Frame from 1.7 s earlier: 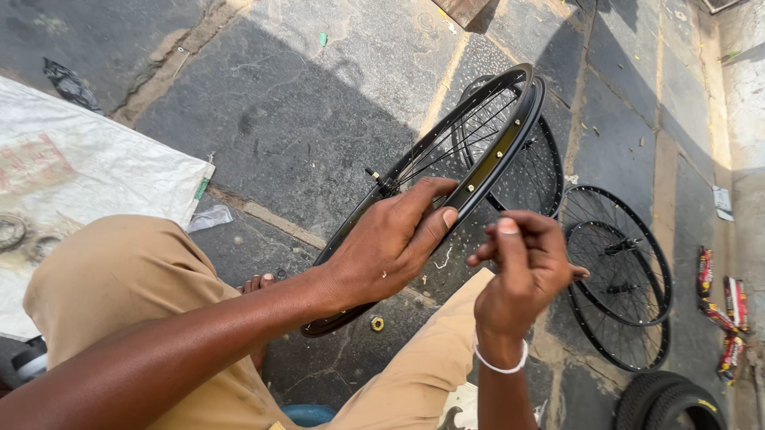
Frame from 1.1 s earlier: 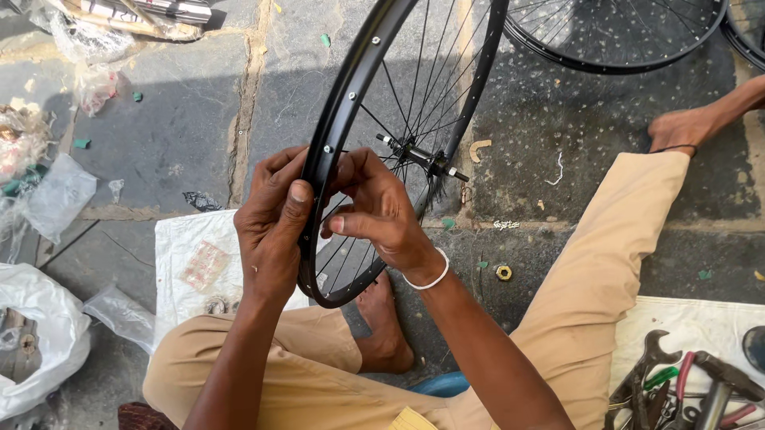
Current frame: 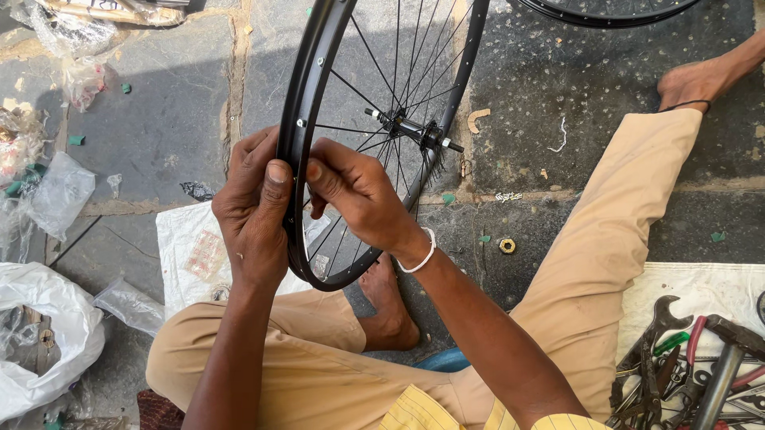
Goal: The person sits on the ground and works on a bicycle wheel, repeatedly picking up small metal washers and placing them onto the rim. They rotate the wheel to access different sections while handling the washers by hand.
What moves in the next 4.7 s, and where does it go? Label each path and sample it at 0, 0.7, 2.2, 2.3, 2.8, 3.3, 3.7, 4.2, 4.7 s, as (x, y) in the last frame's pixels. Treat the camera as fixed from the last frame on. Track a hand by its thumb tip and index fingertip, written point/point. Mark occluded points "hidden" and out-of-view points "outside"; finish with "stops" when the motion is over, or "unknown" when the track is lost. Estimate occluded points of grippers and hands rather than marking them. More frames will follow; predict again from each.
black spoked bicycle wheel: (404, 129) (404, 133) (372, 103) (371, 104) (381, 126) (324, 117) (325, 110) (329, 122) (335, 137)
small silver spoke nipple: hidden hidden hidden hidden hidden hidden (505, 196) (335, 131) hidden
left hand: (275, 176)/(287, 141) (286, 170)/(289, 134) (376, 185)/(342, 145) (378, 188)/(345, 147) (393, 200)/(373, 144) (364, 163)/(329, 136) (375, 174)/(349, 143) (392, 175)/(360, 131) (404, 181)/(374, 133)
right hand: (309, 172)/(297, 170) (306, 182)/(288, 165) (404, 138)/(412, 146) (407, 130)/(411, 145) (382, 161)/(375, 133) (506, 202)/(512, 193) (509, 195)/(511, 194) (350, 124)/(324, 91) (341, 146)/(297, 106)

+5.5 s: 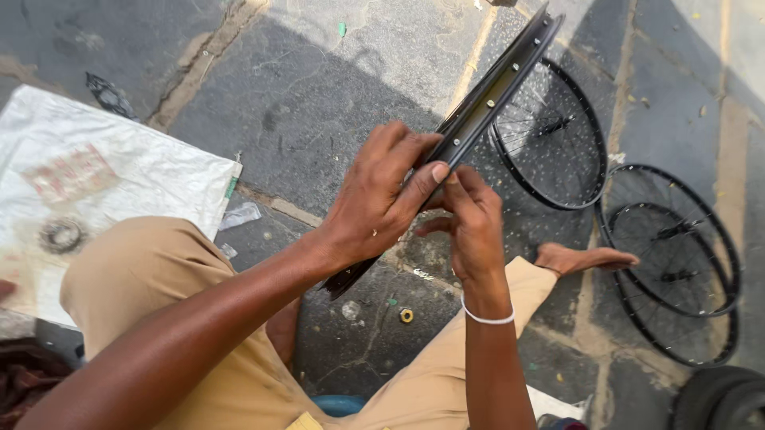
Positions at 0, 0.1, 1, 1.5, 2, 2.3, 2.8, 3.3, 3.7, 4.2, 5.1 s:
black spoked bicycle wheel: (436, 155) (444, 136) (481, 159) (480, 160) (470, 134) (473, 156) (465, 137) (467, 142) (446, 140) (438, 139) (497, 159)
left hand: (441, 168)/(437, 147) (430, 157)/(425, 127) (391, 144)/(399, 115) (399, 145)/(405, 114) (416, 190)/(391, 161) (435, 197)/(420, 167) (465, 216)/(443, 160) (474, 228)/(462, 190) (482, 221)/(468, 174) (479, 214)/(471, 174) (416, 151)/(422, 113)
right hand: (450, 174)/(435, 167) (431, 169)/(404, 159) (406, 170)/(394, 166) (396, 156)/(372, 153) (399, 172)/(399, 154) (431, 172)/(443, 143) (431, 259)/(438, 255) (443, 233)/(448, 231) (480, 186)/(492, 143) (469, 178)/(472, 131) (407, 176)/(402, 147)

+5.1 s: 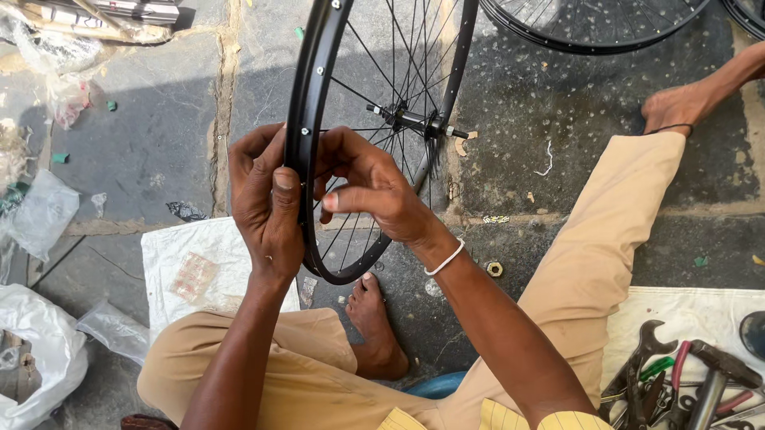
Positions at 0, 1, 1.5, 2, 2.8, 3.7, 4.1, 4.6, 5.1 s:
black spoked bicycle wheel: (400, 119) (392, 116) (365, 139) (385, 138) (404, 134) (411, 136) (407, 138) (364, 133) (294, 145)
round metal spoke wrench: (494, 269) (494, 269) (492, 247) (363, 197) (314, 207) (325, 206) (319, 206) (465, 229) (480, 238)
left hand: (286, 173)/(292, 127) (276, 168)/(281, 130) (268, 212)/(274, 183) (296, 208)/(290, 172) (284, 207)/(281, 178) (293, 205)/(290, 176) (287, 203)/(295, 198) (289, 183)/(316, 216) (308, 161)/(313, 129)
right hand: (325, 187)/(311, 161) (391, 193)/(398, 174) (475, 259)/(500, 247) (365, 220)/(382, 195) (327, 219)/(317, 200) (322, 216)/(326, 186) (320, 230)/(324, 207) (453, 221)/(467, 217) (481, 183)/(482, 177)

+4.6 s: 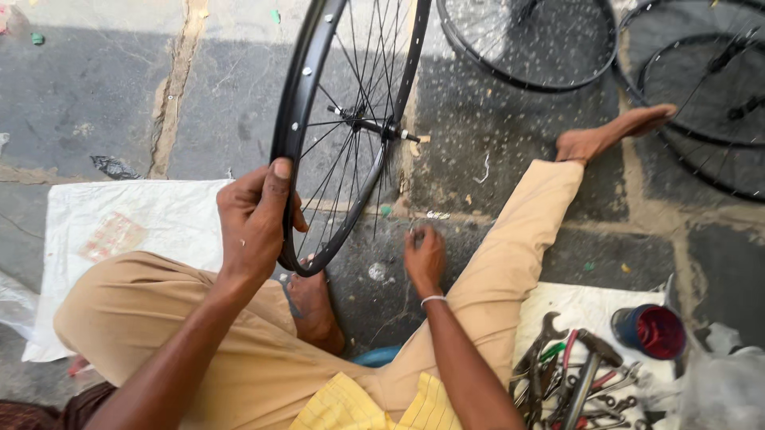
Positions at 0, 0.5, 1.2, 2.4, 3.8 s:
black spoked bicycle wheel: (365, 123) (310, 118) (357, 109) (359, 120) (342, 92)
round metal spoke wrench: (417, 235) (429, 245) stops
left hand: (284, 157)/(298, 196) (330, 135)/(327, 107) (367, 190)/(332, 128) (363, 195)/(344, 135) (380, 173)/(351, 138)
right hand: (406, 227)/(418, 225) (440, 194)/(441, 189) (373, 149)/(380, 154) (369, 150)/(363, 123) (459, 210)/(462, 207)

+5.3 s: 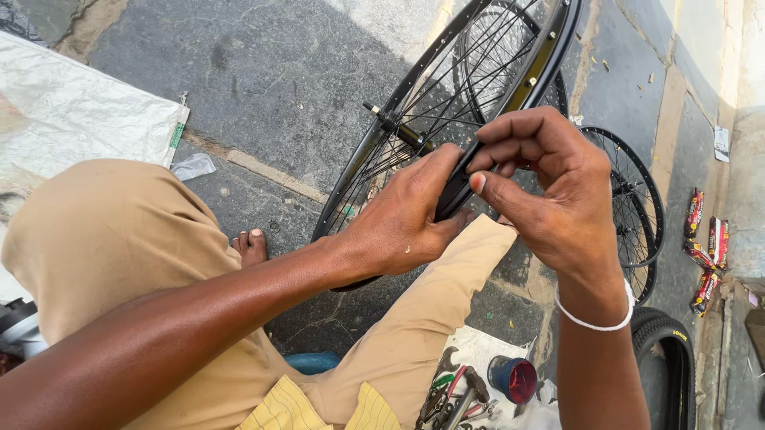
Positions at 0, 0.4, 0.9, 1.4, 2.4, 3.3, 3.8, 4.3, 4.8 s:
black spoked bicycle wheel: (430, 141) (430, 144) (458, 139) (480, 156) (488, 152) (499, 163) (500, 165) (468, 161) (450, 163)
small silver spoke nipple: (470, 174) (462, 183) (456, 168) hidden hidden hidden hidden hidden hidden
left hand: (475, 217)/(454, 183) (470, 209)/(461, 179) (470, 185)/(457, 179) (440, 136)/(439, 106) (444, 134)/(438, 96) (453, 145)/(448, 114) (455, 146)/(450, 113) (427, 132)/(418, 127) (420, 136)/(419, 139)
right hand: (474, 176)/(489, 137) (472, 184)/(478, 174) (511, 167)/(509, 168) (444, 144)/(403, 152) (421, 175)/(422, 168) (435, 160)/(412, 156) (427, 154)/(386, 153) (389, 231)/(385, 223) (361, 272)/(365, 263)

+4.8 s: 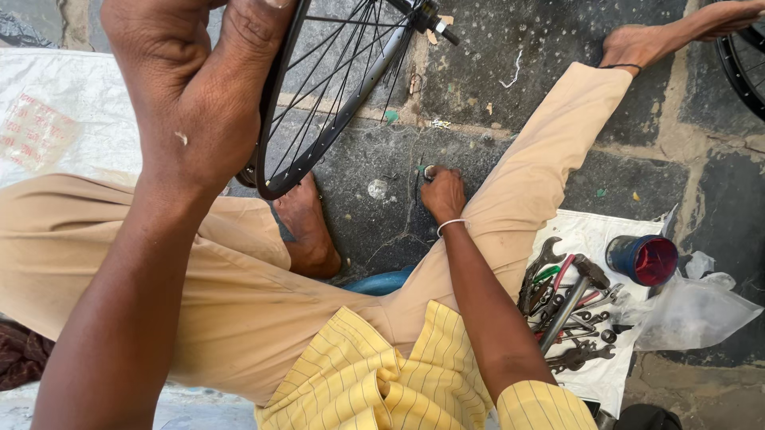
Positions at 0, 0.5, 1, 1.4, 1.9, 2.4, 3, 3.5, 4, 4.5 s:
black spoked bicycle wheel: (365, 24) (442, 8) (438, 1) (443, 2) outside outside outside outside outside (346, 8)
round metal spoke wrench: (429, 173) (374, 38) (368, 53) (368, 34) (456, 73) (401, 195) (401, 195) (401, 195) hidden hidden
small silver spoke nipple: hidden hidden hidden hidden hidden hidden hidden hidden outside (386, 108)
left hand: outside/(289, 1) outside outside/(259, 15) outside/(260, 16) outside/(253, 57) (329, 67)/(295, 55) (389, 147)/(346, 64) (396, 125)/(365, 39) (462, 183)/(432, 88) (463, 161)/(435, 86)
right hand: (423, 184)/(427, 173) (327, 63)/(356, 11) (346, 77)/(333, 36) (315, 92)/(319, 22) (423, 66)/(435, 79) (423, 147)/(432, 144) (414, 129)/(420, 135) (369, 63)/(356, 23) outside (414, 97)/(385, 6)

